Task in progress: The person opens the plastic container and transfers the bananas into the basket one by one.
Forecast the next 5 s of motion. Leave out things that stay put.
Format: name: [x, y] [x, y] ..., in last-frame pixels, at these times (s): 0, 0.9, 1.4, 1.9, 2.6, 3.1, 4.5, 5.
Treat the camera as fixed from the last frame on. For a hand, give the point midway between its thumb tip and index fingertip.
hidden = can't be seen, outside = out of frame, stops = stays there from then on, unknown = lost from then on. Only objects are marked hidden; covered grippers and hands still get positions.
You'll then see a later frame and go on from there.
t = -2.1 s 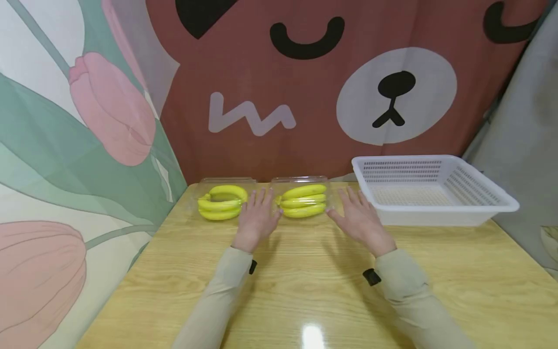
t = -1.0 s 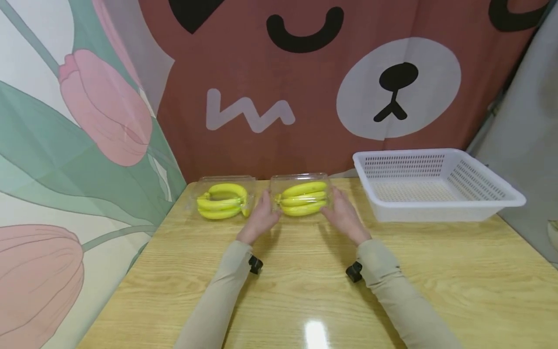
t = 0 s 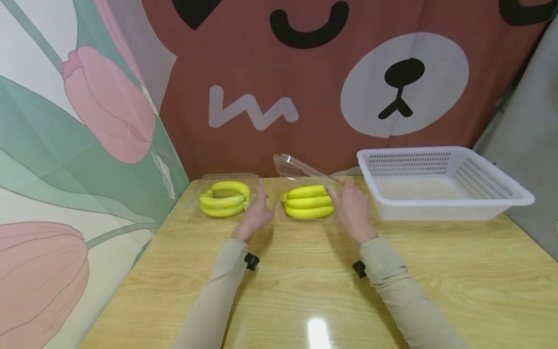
bunch of yellow bananas: [309, 202] [309, 202] [309, 202] [300, 202] [302, 207] [304, 204] [314, 171] [343, 161]
left hand: [267, 196] [283, 203] stops
right hand: [335, 186] [330, 168] [314, 180] [306, 191] [304, 196] [304, 198] [327, 172] [358, 163]

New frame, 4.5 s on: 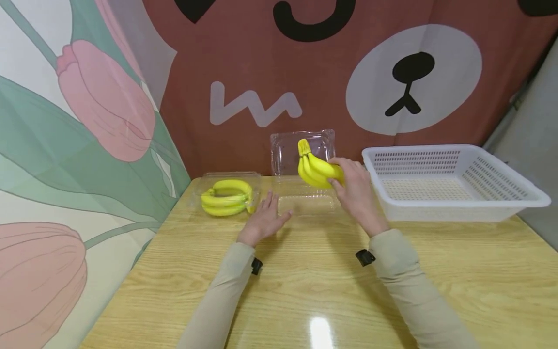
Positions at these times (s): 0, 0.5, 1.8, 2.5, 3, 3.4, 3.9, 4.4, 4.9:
bunch of yellow bananas: [318, 171] [349, 161] [412, 182] [411, 191] [413, 183] [417, 185] stops
right hand: [331, 171] [364, 162] [427, 178] [427, 180] [423, 178] [409, 176] [378, 178] [341, 179] [290, 185]

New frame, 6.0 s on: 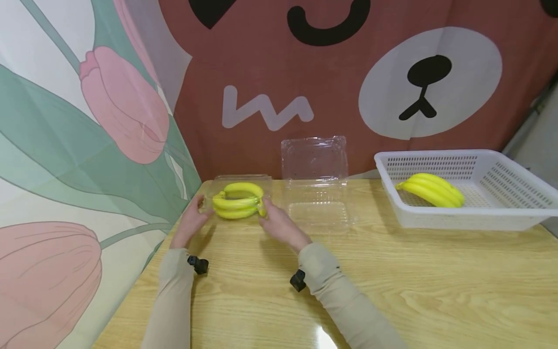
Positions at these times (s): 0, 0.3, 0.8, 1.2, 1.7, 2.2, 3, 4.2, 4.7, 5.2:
clear plastic clamshell container: [238, 199] [238, 200] [241, 203] [242, 205] [245, 206] [245, 205] [244, 196] [251, 191] stops
left hand: [209, 202] [210, 203] [213, 203] [213, 204] [214, 203] [212, 204] [214, 205] [227, 210] stops
right hand: [262, 206] [261, 209] [260, 209] [259, 211] [265, 210] [270, 195] [268, 190] [246, 214] stops

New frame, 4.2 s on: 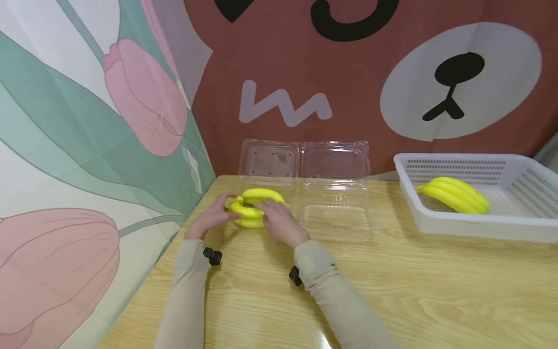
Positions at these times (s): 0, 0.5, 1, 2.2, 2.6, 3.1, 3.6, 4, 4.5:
yellow banana: [248, 213] [249, 214] [249, 213] [248, 193] [256, 183] [276, 171] [303, 164] [323, 162] [352, 160]
right hand: [260, 210] [260, 212] [260, 211] [265, 196] [274, 189] [295, 178] [322, 171] [342, 168] [373, 167]

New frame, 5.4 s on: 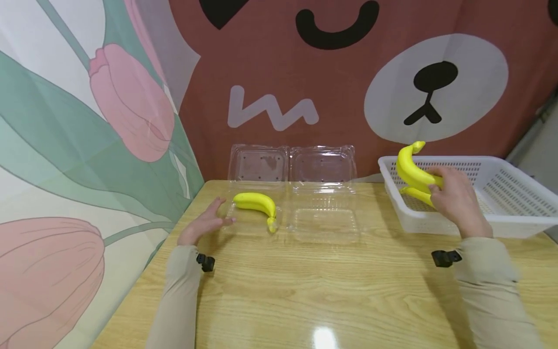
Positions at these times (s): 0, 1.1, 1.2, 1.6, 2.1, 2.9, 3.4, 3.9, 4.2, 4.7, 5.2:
yellow banana: [412, 174] [416, 206] stops
right hand: [433, 178] [443, 168] [437, 164] [401, 160] [347, 172] [297, 184] [282, 193] [268, 199] [266, 202] [265, 202] [265, 198]

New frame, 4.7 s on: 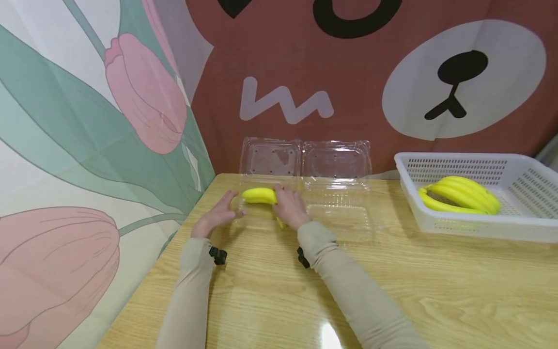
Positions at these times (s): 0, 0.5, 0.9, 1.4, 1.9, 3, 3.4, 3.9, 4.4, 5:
yellow banana: [265, 195] [265, 190] [265, 179] [274, 169] [294, 164] [348, 162] [372, 159] [412, 158] [448, 167] [465, 179]
right hand: [276, 197] [276, 193] [278, 185] [287, 178] [309, 170] [364, 166] [389, 166] [430, 164] [468, 171] [486, 182]

